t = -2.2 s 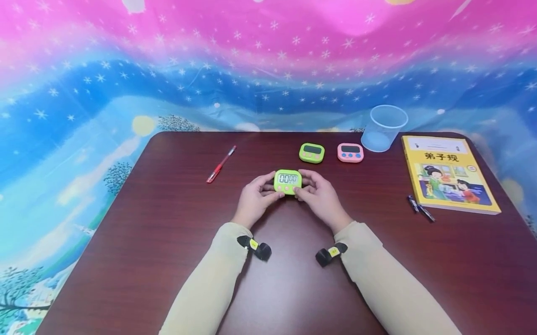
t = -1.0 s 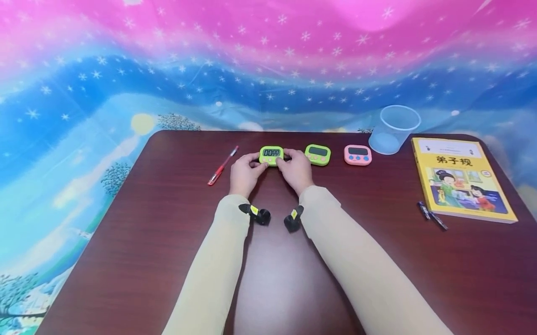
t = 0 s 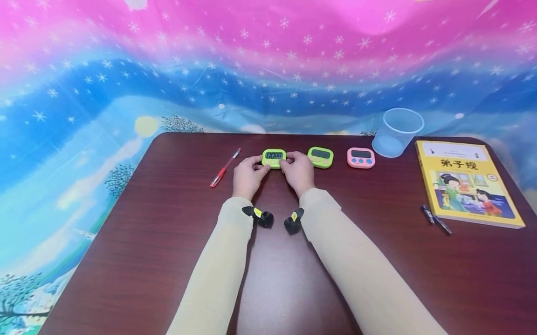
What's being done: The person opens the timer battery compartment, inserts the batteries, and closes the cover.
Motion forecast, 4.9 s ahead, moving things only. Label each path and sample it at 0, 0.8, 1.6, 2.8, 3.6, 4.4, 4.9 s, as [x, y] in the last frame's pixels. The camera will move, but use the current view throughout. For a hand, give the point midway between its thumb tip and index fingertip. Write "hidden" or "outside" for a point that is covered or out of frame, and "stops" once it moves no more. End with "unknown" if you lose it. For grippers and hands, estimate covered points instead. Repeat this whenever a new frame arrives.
green digital timer with blank display: [321, 157] [321, 157] [321, 157] [319, 157] [321, 172] [323, 208] [323, 221]
left hand: [269, 161] [266, 159] [276, 155] [312, 160] [319, 170] [319, 208] [320, 220]
right hand: [285, 156] [285, 160] [294, 160] [330, 157] [335, 172] [336, 212] [336, 223]

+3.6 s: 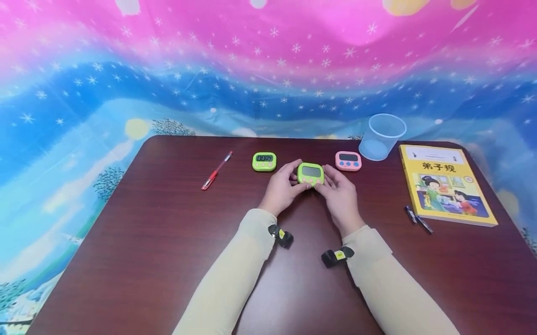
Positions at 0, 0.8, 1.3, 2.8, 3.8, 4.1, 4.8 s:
green digital timer with blank display: [310, 174] [312, 209] [311, 220] [317, 227] [313, 233] [313, 230] [315, 228]
left hand: [309, 172] [308, 209] [309, 220] [320, 232] [316, 234] [314, 232] [311, 231]
right hand: [324, 174] [324, 212] [324, 223] [320, 228] [315, 236] [318, 232] [325, 229]

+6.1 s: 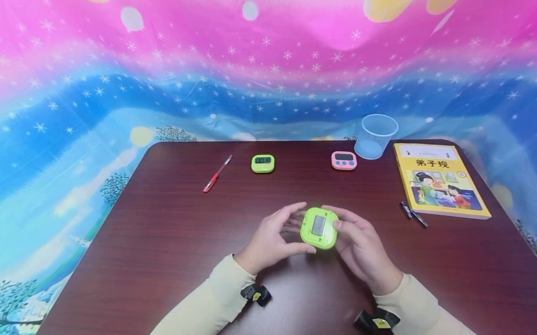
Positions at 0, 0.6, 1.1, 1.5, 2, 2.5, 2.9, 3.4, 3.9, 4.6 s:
green digital timer with blank display: [320, 228] [313, 224] [311, 218] [319, 213] [320, 226] [320, 228] [316, 230] [312, 232] [311, 235] [312, 236]
left hand: [315, 228] [313, 228] [310, 223] [311, 223] [315, 225] [319, 231] [314, 219] [311, 218] [311, 223] [313, 224]
right hand: [330, 216] [323, 219] [323, 219] [333, 211] [331, 210] [328, 214] [325, 217] [321, 219] [317, 224] [314, 223]

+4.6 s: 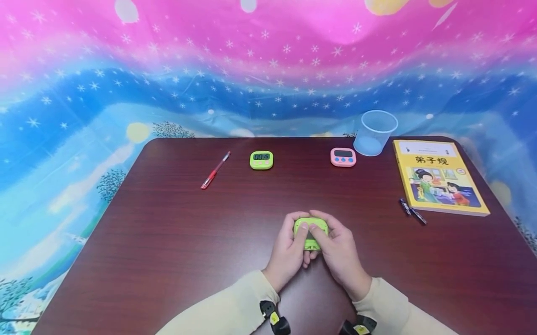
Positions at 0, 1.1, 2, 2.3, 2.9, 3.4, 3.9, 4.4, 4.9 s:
green battery cover: hidden [309, 219] [324, 214] [331, 210] [347, 213] [353, 210] stops
right hand: [313, 220] [319, 219] [334, 217] [341, 213] [357, 211] [364, 210] [366, 211] [365, 210] [375, 204]

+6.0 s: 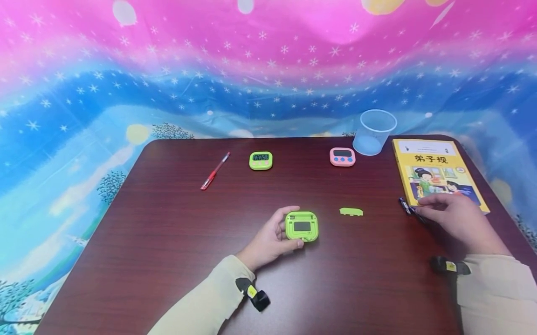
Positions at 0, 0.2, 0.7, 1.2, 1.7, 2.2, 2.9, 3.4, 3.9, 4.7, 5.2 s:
green digital timer with blank display: [302, 226] [302, 226] [302, 227] [302, 227] [302, 227] [303, 227] [304, 228] [309, 233] [309, 233] [311, 238] [312, 238]
black AAA battery: [415, 210] [416, 211] [420, 210] [419, 207] [398, 198] [371, 198] [334, 212] [317, 223] [315, 223] [312, 229] [312, 229]
left hand: [304, 226] [304, 227] [304, 227] [304, 227] [305, 227] [305, 227] [306, 228] [311, 232] [311, 233] [314, 239] [315, 240]
right hand: [420, 209] [421, 214] [426, 214] [430, 208] [405, 205] [377, 203] [341, 213] [329, 224] [331, 221] [325, 227] [324, 227]

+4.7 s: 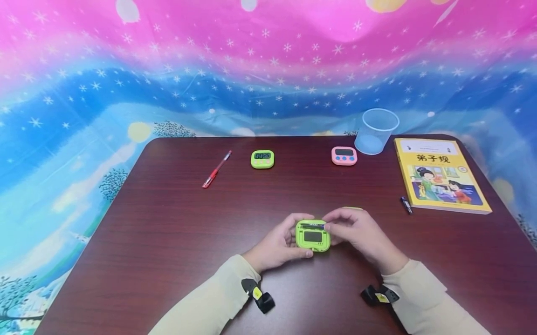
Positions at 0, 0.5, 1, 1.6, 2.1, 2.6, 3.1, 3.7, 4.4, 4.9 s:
green battery cover: [353, 208] [353, 208] [351, 209] [349, 210] [353, 210] [349, 199] [323, 213] [316, 221] [313, 221] [310, 221]
right hand: [326, 226] [326, 226] [339, 214] [357, 209] [361, 212] [358, 201] [334, 213] [326, 219] [323, 219] [319, 218]

